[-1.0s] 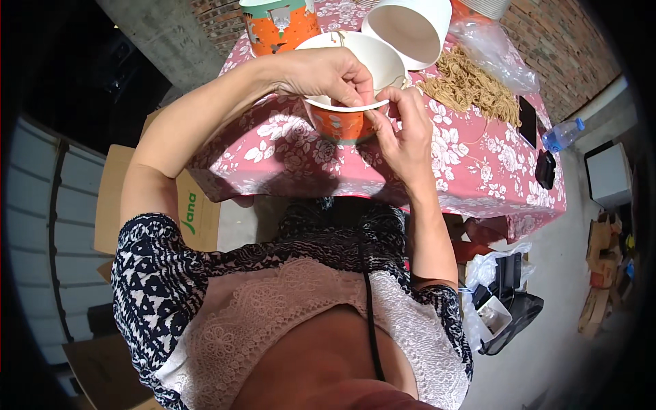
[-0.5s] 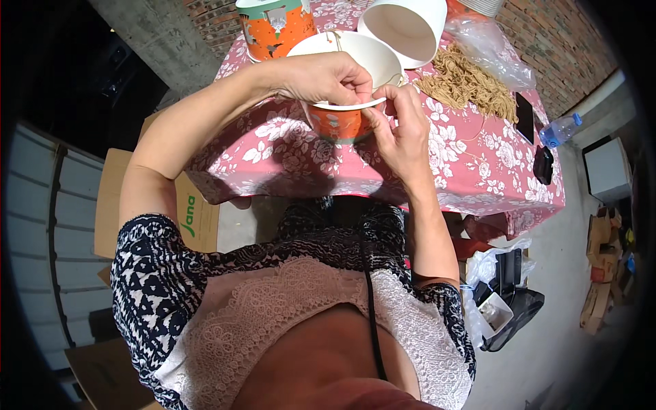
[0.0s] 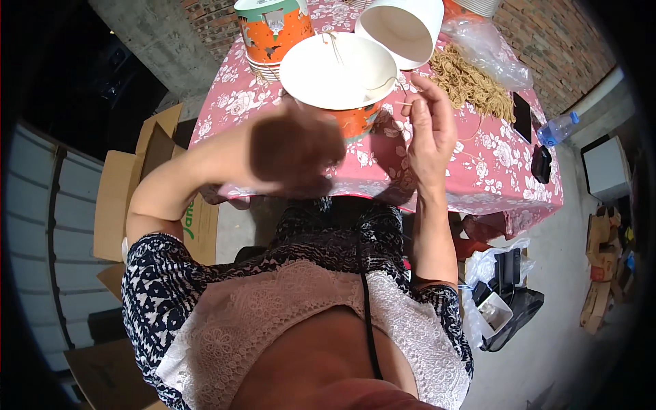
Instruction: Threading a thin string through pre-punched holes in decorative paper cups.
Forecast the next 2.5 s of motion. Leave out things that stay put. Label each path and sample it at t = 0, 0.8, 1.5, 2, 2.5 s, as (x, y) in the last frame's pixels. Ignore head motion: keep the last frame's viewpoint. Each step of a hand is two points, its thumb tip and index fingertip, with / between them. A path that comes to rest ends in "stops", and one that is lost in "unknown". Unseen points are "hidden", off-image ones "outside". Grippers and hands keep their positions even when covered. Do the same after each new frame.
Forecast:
thin tan string: (398, 83) (377, 100) (369, 100) stops
left hand: (314, 165)/(343, 159) (369, 117)/(360, 128) (333, 70)/(334, 70) (353, 102)/(362, 99) (349, 92)/(344, 96)
right hand: (416, 100)/(412, 80) (387, 124)/(390, 113) (372, 123)/(378, 126) (369, 118)/(375, 122) (377, 123)/(383, 119)

